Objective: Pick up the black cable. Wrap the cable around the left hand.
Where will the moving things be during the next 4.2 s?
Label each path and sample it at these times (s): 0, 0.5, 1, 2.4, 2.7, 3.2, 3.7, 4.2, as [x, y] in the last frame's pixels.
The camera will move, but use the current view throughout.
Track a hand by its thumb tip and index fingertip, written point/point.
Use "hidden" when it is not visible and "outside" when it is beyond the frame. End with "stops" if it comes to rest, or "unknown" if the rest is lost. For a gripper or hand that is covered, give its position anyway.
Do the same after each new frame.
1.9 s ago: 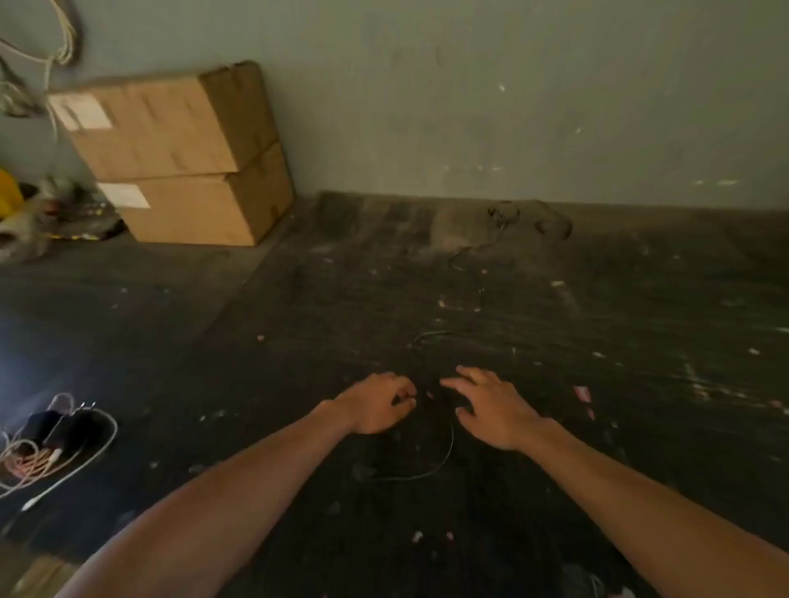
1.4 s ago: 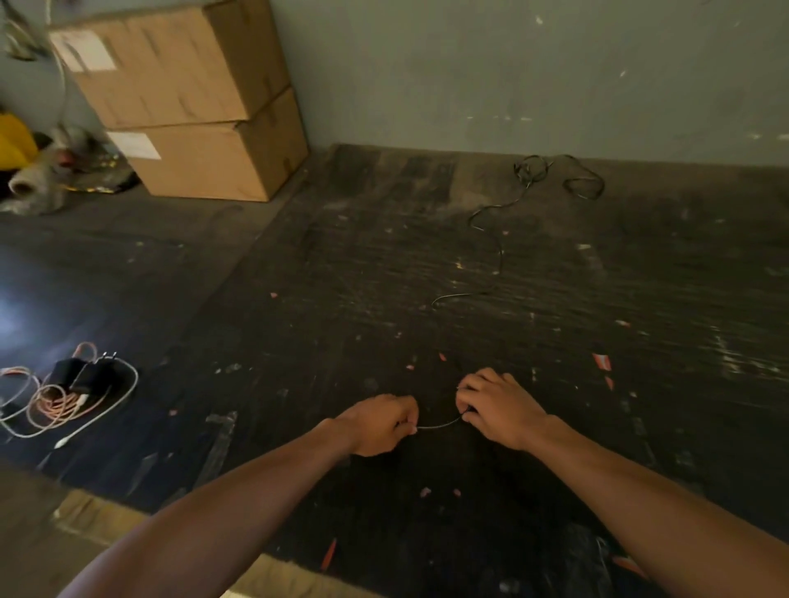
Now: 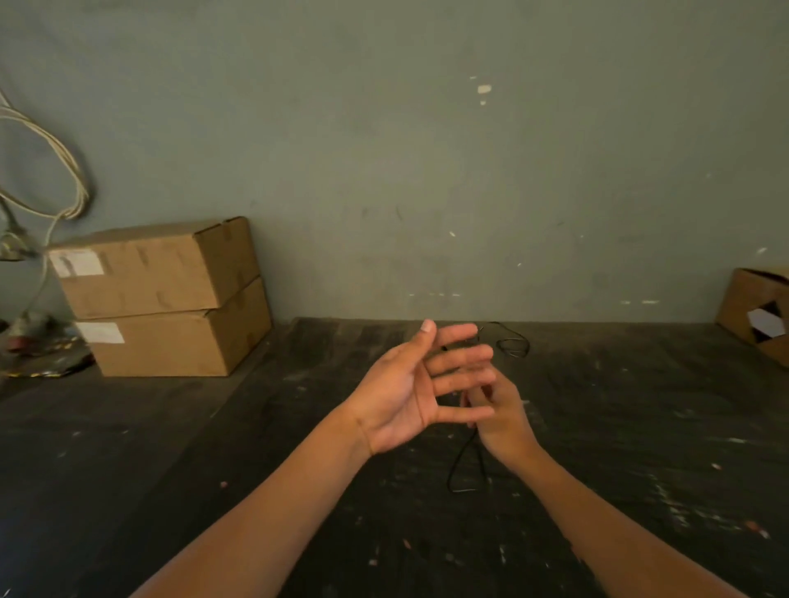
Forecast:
black cable: [470, 438] [427, 410] [439, 358] [404, 424] [425, 369] [443, 370] [423, 384] [431, 392]
left hand: [436, 327]/[477, 338] [391, 256]/[413, 243] [420, 354]/[447, 350] [385, 287]/[408, 273] [409, 341]/[438, 333] [448, 365]/[490, 359] [432, 300]/[470, 290] [439, 367]/[474, 372]
right hand: [462, 372]/[453, 375] [420, 445]/[408, 440] [441, 362]/[432, 363] [412, 487]/[392, 493] [439, 355]/[437, 358] [476, 342]/[467, 347] [414, 489]/[398, 485] [443, 382]/[438, 374]

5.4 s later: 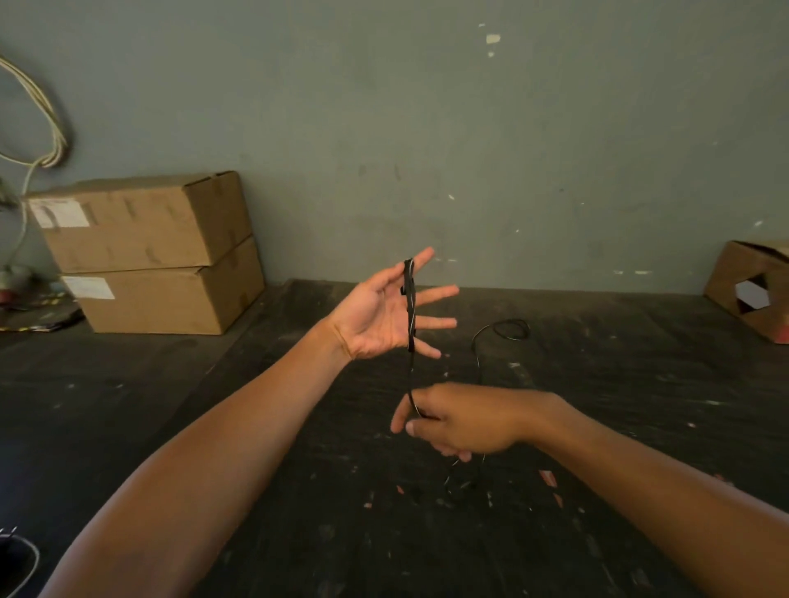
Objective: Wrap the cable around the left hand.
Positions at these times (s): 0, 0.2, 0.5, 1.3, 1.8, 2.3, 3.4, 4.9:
black cable: [411, 323] [408, 302] [420, 303] [420, 340] [435, 342] [437, 313] [436, 364] [426, 360]
left hand: [411, 265]/[441, 256] [401, 252]/[429, 240] [418, 258]/[443, 247] [423, 302]/[454, 299] [451, 310]/[493, 308] [445, 268]/[484, 262] [448, 328]/[481, 325] [437, 324]/[466, 337]
right hand: [407, 420]/[394, 426] [426, 422]/[415, 425] [426, 430]/[435, 440] [446, 298]/[445, 295] [470, 284]/[468, 285] [410, 424]/[404, 433] [464, 301]/[470, 284] [450, 346]/[452, 348]

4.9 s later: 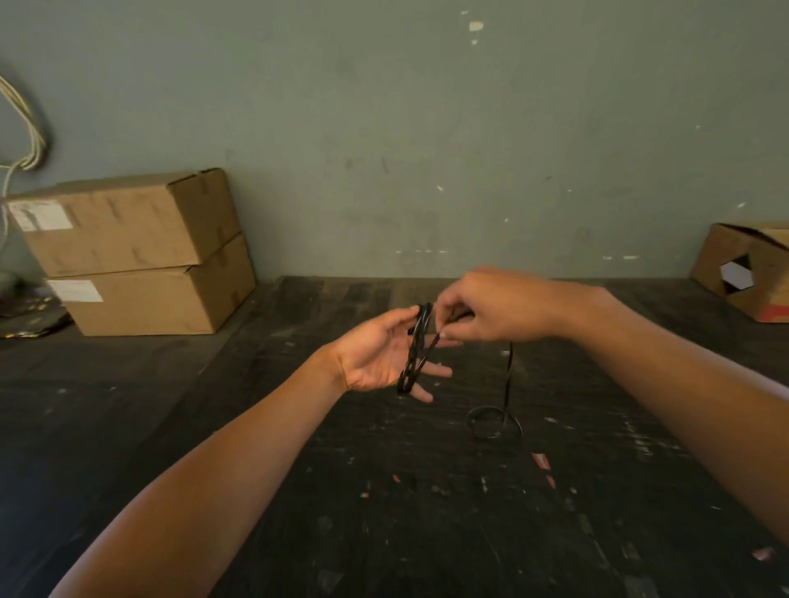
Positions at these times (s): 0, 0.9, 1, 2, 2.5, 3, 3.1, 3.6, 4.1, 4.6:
black cable: [415, 349] [436, 321] [430, 311] [415, 348] [425, 332] [419, 291] [414, 288] [389, 328] [419, 360] [433, 336]
left hand: [425, 313]/[455, 324] [449, 281]/[496, 274] [441, 271]/[484, 263] [428, 315]/[457, 316] [439, 294]/[481, 291] [425, 252]/[464, 242] [418, 244]/[456, 237] [394, 289]/[421, 286] [429, 326]/[462, 325] [445, 297]/[487, 292]
right hand: [438, 334]/[439, 336] [436, 367]/[430, 384] [419, 378]/[409, 395] [430, 302]/[435, 282] [455, 287]/[451, 302] [409, 375]/[394, 388] [400, 396]/[380, 401] [399, 358]/[403, 373] [435, 298]/[439, 293] [451, 351]/[442, 368]

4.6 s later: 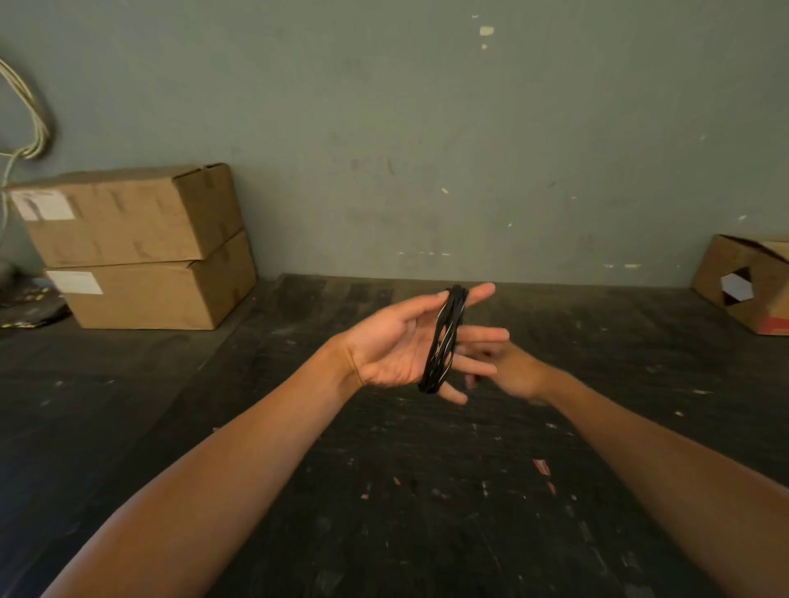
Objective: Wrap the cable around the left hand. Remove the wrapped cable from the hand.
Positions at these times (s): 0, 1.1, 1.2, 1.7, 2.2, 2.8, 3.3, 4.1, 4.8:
black cable: [443, 339] [392, 337] [403, 349] [426, 356] [414, 329] [434, 342] [439, 366] [480, 502] [524, 583]
left hand: [458, 301]/[499, 296] [396, 302]/[423, 299] [408, 316]/[437, 323] [441, 318]/[480, 338] [413, 274]/[402, 307] [406, 307]/[428, 332] [416, 337]/[428, 325] [468, 459]/[463, 461] [504, 539]/[503, 540]
right hand: [458, 354]/[449, 371] [411, 354]/[415, 362] [421, 332]/[420, 337] [461, 287]/[452, 288] [445, 296]/[439, 297] [450, 312]/[442, 298] [446, 343]/[449, 330] [477, 470]/[482, 464] outside

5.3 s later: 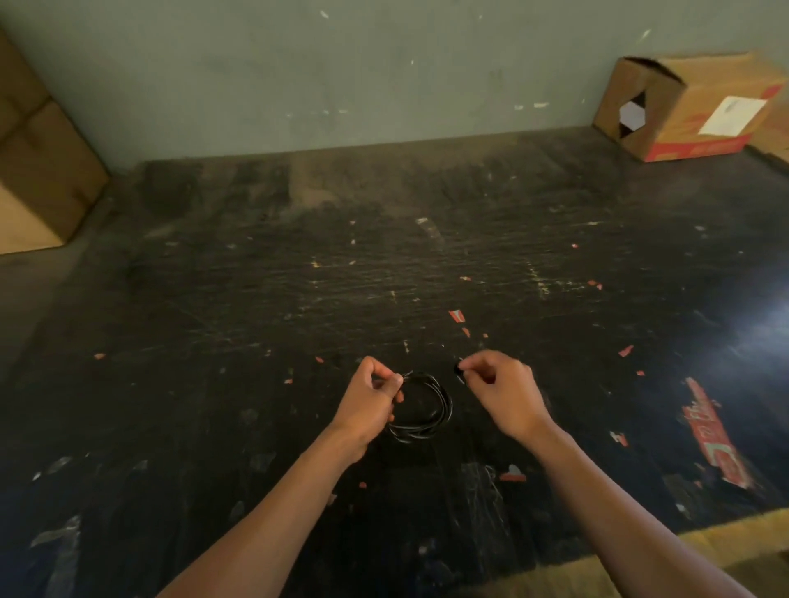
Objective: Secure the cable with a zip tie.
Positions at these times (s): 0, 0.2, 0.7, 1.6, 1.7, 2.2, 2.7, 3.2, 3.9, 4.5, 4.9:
black cable: [418, 407] [411, 399] [410, 389] [398, 390] [393, 385] [382, 368] [397, 363] [406, 369] [386, 400] [397, 406] [398, 408]
small black clip: [461, 370] [411, 352] [403, 344] [386, 351] [379, 349] [379, 344] [385, 363] [377, 340] [374, 359] [392, 367] [397, 369]
left hand: [396, 375]/[398, 375] [394, 361]/[394, 362] [394, 337]/[396, 350] [376, 340]/[380, 352] [368, 338]/[371, 349] [359, 329]/[361, 337] [375, 340]/[377, 347] [379, 349]/[376, 347] [380, 362]/[382, 373] [384, 368]/[396, 384] [393, 367]/[398, 357]
right hand: [467, 374]/[457, 362] [423, 368]/[412, 358] [412, 353]/[403, 334] [411, 363]/[396, 357] [408, 365]/[394, 357] [392, 363]/[396, 347] [385, 364]/[383, 360] [395, 367]/[387, 356] [389, 390]/[380, 364] [397, 378]/[393, 355] [405, 367]/[398, 363]

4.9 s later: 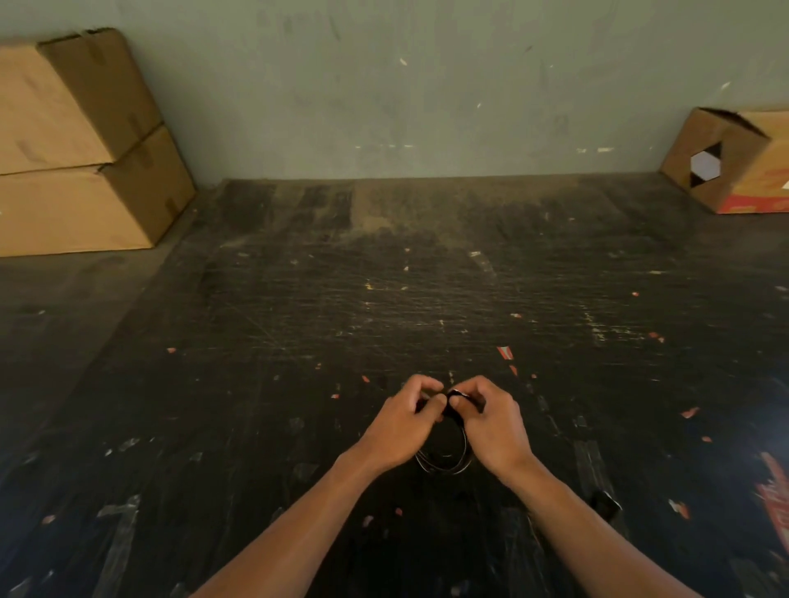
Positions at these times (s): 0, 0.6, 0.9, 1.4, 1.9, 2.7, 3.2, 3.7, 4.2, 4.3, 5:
black cable: [443, 438] [450, 394] [460, 395] [471, 422] [438, 418] [402, 413] [405, 405] [424, 394] [429, 402] [426, 403] [420, 418]
small black clip: [449, 398] [481, 413] [489, 425] [485, 461] [442, 453] [404, 447] [415, 430] [417, 423] [415, 438] [415, 441] [409, 454]
small black clip: [605, 504] [605, 504] [598, 489] [586, 466] [456, 383] [411, 377] [410, 375] [420, 393] [403, 380] [404, 378] [425, 380]
left hand: [441, 396]/[447, 386] [430, 393]/[439, 387] [438, 385]/[450, 381] [453, 399]/[455, 387] [437, 378]/[449, 397] [395, 373]/[410, 383] [398, 367]/[415, 380] [409, 378]/[417, 368] [415, 388]/[407, 360] [412, 387]/[387, 357] [416, 392]/[414, 376]
right hand: [453, 397]/[447, 393] [485, 413]/[485, 405] [554, 456]/[559, 440] [569, 475]/[570, 444] [449, 404]/[452, 367] [435, 385]/[428, 380] [421, 391]/[420, 376] [425, 406]/[418, 410] [420, 402]/[406, 391] [420, 405]/[406, 396] [431, 396]/[423, 379]

